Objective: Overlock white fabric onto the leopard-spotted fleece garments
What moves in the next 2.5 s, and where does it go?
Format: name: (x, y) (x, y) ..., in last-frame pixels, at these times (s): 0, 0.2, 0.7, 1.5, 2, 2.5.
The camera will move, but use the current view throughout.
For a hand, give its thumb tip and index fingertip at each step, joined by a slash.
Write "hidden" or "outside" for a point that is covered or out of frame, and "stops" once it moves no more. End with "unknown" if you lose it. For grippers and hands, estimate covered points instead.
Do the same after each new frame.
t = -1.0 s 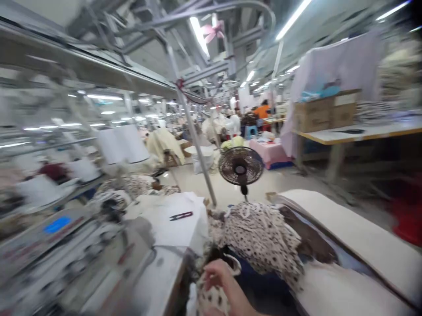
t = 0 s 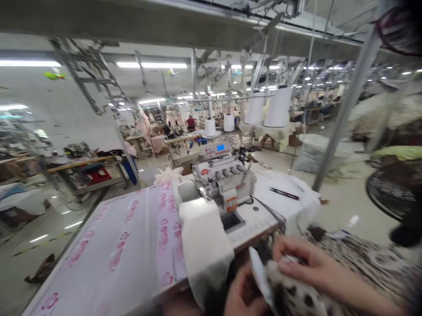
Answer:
leopard-spotted fleece garment: (295, 294) (313, 310) (315, 291) (279, 299) outside (300, 303)
left hand: (268, 299)/(263, 271) (245, 281)/(236, 242) (267, 314)/(275, 273) (247, 263)/(248, 274) (251, 286)/(255, 287) (254, 285)/(251, 271)
right hand: (277, 261)/(281, 266) (288, 286)/(283, 277) (288, 247)/(288, 242) (287, 245)/(286, 241) (265, 277)/(264, 280) (290, 250)/(296, 260)

